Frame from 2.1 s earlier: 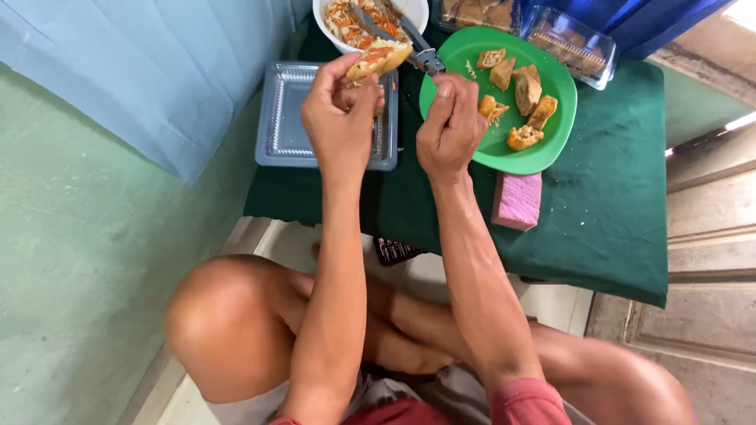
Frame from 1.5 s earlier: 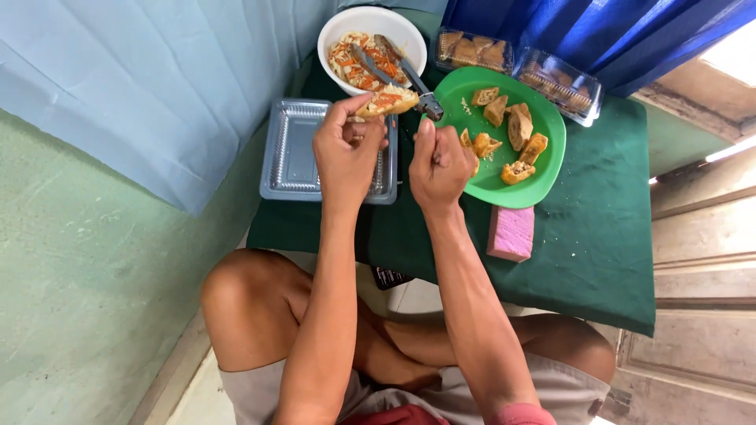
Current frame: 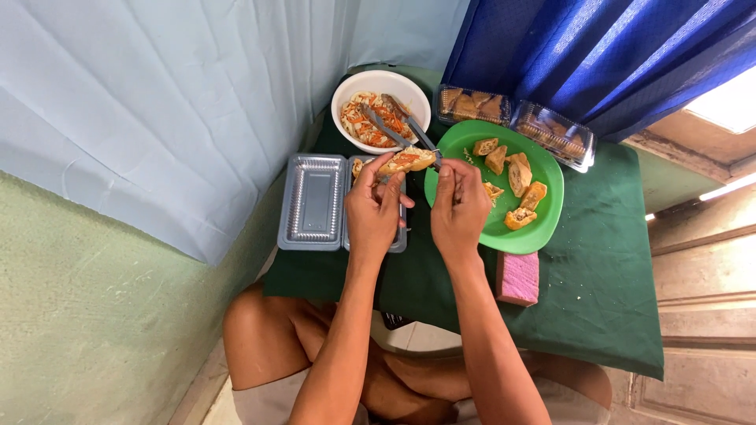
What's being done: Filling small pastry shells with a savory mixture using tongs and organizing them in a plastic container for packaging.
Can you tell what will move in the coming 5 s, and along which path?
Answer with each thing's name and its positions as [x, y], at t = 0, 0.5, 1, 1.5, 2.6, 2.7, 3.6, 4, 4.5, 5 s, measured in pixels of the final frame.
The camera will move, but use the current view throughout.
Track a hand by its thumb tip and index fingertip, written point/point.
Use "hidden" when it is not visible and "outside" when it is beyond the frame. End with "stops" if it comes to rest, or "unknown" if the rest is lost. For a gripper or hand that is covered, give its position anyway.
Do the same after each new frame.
stuffed pastry shell: [406, 161] [403, 154] [389, 141] [377, 119] [341, 83] [343, 85] stops
metal tongs: [404, 128] [404, 128] [404, 128] [404, 125] [419, 79] [436, 76] [420, 102] [430, 110] [415, 115] [440, 102]
left hand: [400, 174]/[393, 154] [396, 167]/[391, 149] [381, 152]/[379, 137] [368, 127]/[369, 112] [336, 92]/[330, 78] [339, 92]/[332, 79] stops
right hand: [449, 168]/[443, 162] [445, 158]/[434, 185] [444, 148]/[441, 163] [418, 131]/[424, 128] [392, 55]/[406, 52] [415, 43]/[431, 43] [408, 66]/[424, 110] [436, 62]/[437, 97] [401, 86]/[411, 89] [441, 67]/[445, 76]

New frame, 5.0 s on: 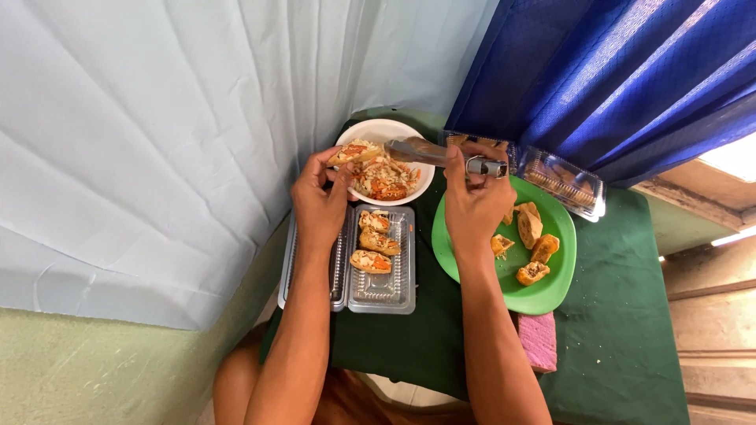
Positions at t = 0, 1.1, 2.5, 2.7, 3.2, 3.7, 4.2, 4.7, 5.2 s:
stuffed pastry shell: [354, 153] [353, 153] [354, 153] [355, 154] [355, 156] [356, 156] [353, 158] [361, 127] [363, 132]
metal tongs: [445, 157] [440, 160] [420, 164] [436, 162] [434, 168] [426, 162] [413, 176] [444, 167] [422, 173]
left hand: [346, 164]/[341, 150] [344, 165]/[338, 150] [344, 166]/[339, 151] [347, 165]/[341, 150] [347, 167]/[341, 152] [347, 168]/[341, 152] [344, 170]/[340, 155] [350, 139]/[351, 121] [354, 145]/[351, 128]
right hand: [455, 145]/[458, 151] [442, 153]/[458, 149] [421, 158]/[423, 157] [444, 153]/[446, 152] [444, 159]/[450, 160] [438, 151]/[440, 155] [411, 172]/[422, 167] [463, 156]/[467, 157] [427, 165]/[436, 163]

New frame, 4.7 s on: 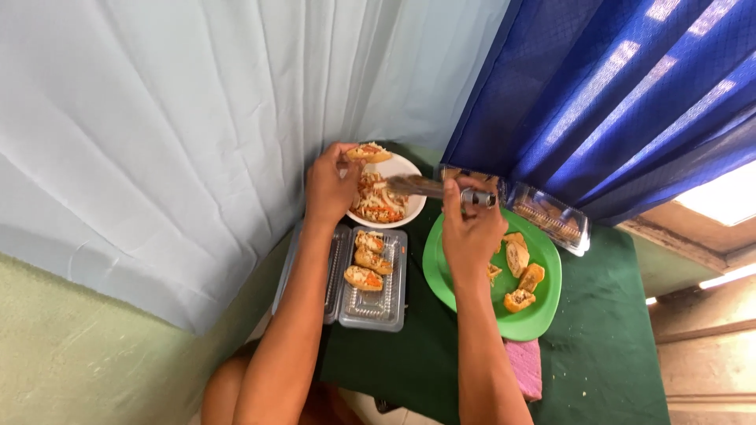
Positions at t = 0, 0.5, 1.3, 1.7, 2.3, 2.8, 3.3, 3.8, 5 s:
metal tongs: [438, 190] [420, 195] [451, 189] [452, 186] [448, 184] [445, 187] [446, 187] [418, 198] [425, 192]
left hand: [357, 163]/[358, 148] [360, 169]/[358, 154] [352, 168]/[357, 155] [352, 167]/[354, 154] [357, 169]/[357, 156] [360, 173]/[356, 165] stops
right hand: [456, 181]/[460, 183] [424, 188]/[432, 187] [463, 179]/[460, 182] [463, 175]/[463, 175] [461, 178]/[463, 177] [450, 173]/[456, 191] [455, 175]/[450, 193] [428, 193]/[433, 193] [437, 182]/[437, 181]

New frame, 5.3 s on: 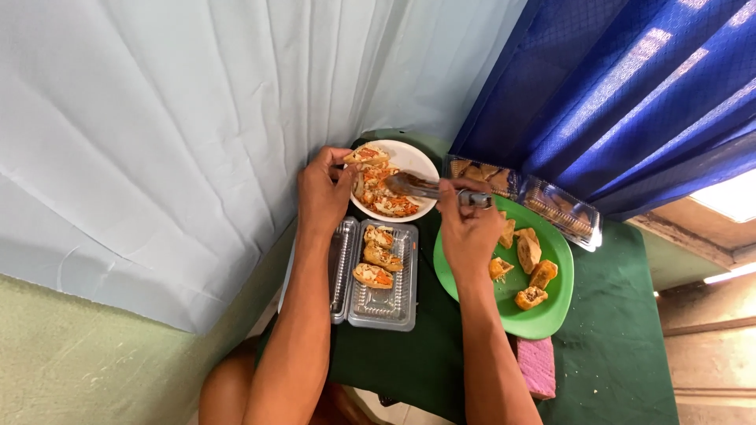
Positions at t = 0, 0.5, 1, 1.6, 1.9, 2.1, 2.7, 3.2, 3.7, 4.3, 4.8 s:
metal tongs: [437, 191] [432, 193] [441, 179] [448, 170] [412, 182] [410, 191] [437, 179] [429, 181] [436, 182] [444, 168] [443, 169]
right hand: [442, 185]/[447, 187] [462, 174]/[446, 200] [449, 172]/[456, 171] [464, 147]/[462, 163] [424, 168]/[424, 181] [411, 184]/[418, 189] [453, 162]/[446, 186] [436, 170]/[440, 171] [441, 177]/[445, 173] [453, 159]/[461, 160] [452, 153]/[460, 155]

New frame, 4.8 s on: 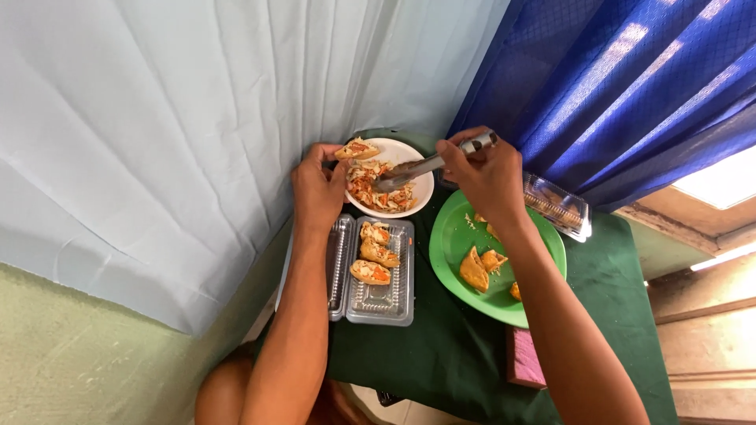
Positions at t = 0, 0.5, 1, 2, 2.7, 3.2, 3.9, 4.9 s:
metal tongs: [433, 162] [416, 150] [447, 128] [431, 135] [460, 121] [432, 134] [426, 142] [433, 141]
right hand: [441, 146]/[449, 148] [417, 127]/[427, 131] [453, 108]/[461, 113] [431, 128]/[437, 122] [463, 103]/[471, 106] [438, 119]/[441, 121] [436, 117]/[440, 133] [434, 116]/[446, 128]

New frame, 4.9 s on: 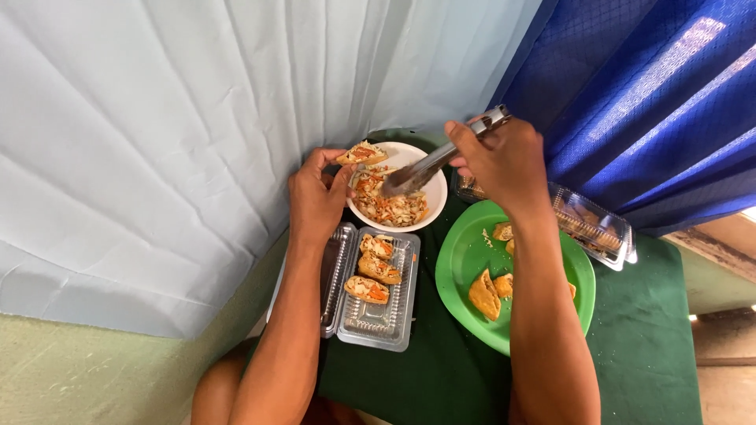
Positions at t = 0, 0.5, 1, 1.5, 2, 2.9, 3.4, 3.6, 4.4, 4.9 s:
metal tongs: [445, 153] [433, 157] [459, 150] [459, 142] [424, 163] [469, 139] [467, 142] [469, 139] [458, 140] [456, 157]
right hand: [446, 127]/[462, 139] [440, 133]/[446, 147] [459, 134]/[467, 142] [463, 121]/[472, 127] [429, 143]/[437, 151] [474, 115]/[488, 120] [476, 119]/[484, 122] [474, 119]/[485, 122] [460, 127]/[472, 126] [458, 132]/[470, 158]

